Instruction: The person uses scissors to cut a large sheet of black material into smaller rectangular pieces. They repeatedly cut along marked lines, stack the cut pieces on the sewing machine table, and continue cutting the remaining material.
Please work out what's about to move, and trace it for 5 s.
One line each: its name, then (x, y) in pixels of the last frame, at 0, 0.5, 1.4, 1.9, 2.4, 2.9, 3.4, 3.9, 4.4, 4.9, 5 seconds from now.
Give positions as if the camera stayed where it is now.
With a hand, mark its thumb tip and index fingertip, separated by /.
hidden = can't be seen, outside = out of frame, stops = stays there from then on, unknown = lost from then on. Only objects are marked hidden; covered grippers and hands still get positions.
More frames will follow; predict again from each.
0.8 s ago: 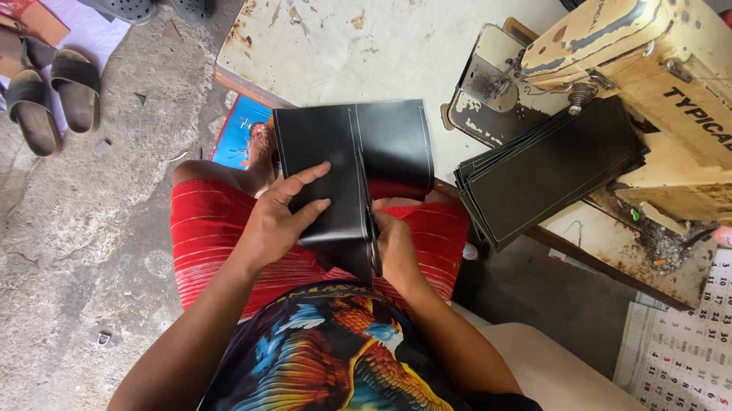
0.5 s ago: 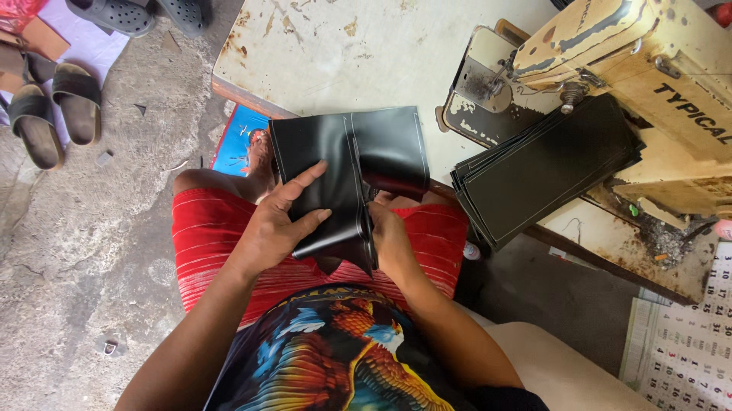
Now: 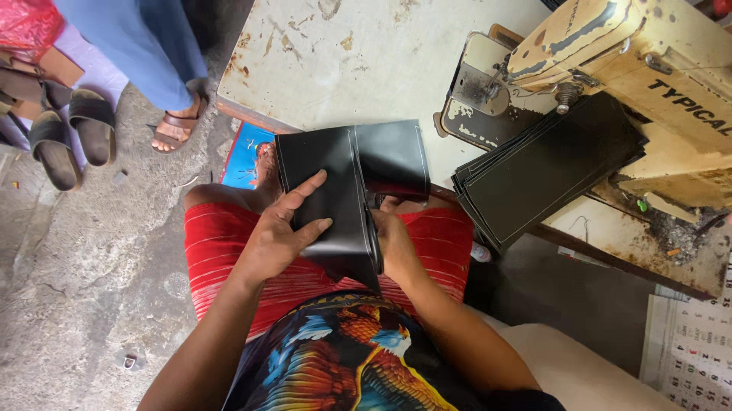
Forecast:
black-handled metal scissors: (369, 224) (364, 214) (357, 199) (364, 193) (389, 206) (385, 208) (387, 199) (417, 198) (482, 182) (418, 238) (414, 238)
black stitched leather sheet: (340, 186) (336, 182) (333, 177) (352, 126) (359, 167) (376, 164) (371, 166) (377, 162) (368, 94) (346, 67) (346, 67)
left hand: (327, 222)/(323, 176) (324, 220)/(321, 173) (314, 210)/(313, 159) (335, 155)/(321, 52) (372, 178)/(406, 146) (381, 191)/(430, 146) (382, 180)/(432, 135) (393, 178)/(449, 129) (335, 24)/(339, 14) (341, 179)/(320, 186) (357, 229)/(353, 218)
right hand: (345, 228)/(349, 233) (343, 218)/(348, 227) (328, 196)/(328, 210) (341, 209)/(331, 201) (365, 224)/(381, 233) (364, 228)/(383, 238) (367, 216)/(385, 230) (366, 197)/(390, 194) (433, 190)/(451, 194) (389, 246)/(400, 251) (387, 249)/(397, 252)

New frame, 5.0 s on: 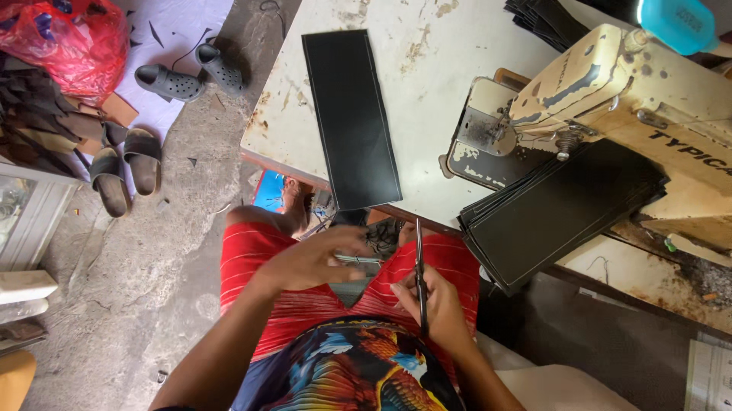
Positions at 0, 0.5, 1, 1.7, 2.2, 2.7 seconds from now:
black-handled metal scissors: (420, 276) (408, 282) (401, 276) (399, 270) stops
black stitched leather sheet: (351, 120) (342, 142) (355, 162) (358, 170) (359, 172) (363, 174)
left hand: (360, 270)/(358, 257) (351, 240)/(344, 222) (374, 230)/(377, 215) (384, 245)/(383, 229) (383, 249)/(385, 232) (382, 255)/(384, 239)
right hand: (392, 286)/(403, 289) (383, 293)/(396, 294) (379, 283)/(386, 287) (380, 273)/(387, 287) (381, 276)/(389, 295) (386, 268)/(388, 289)

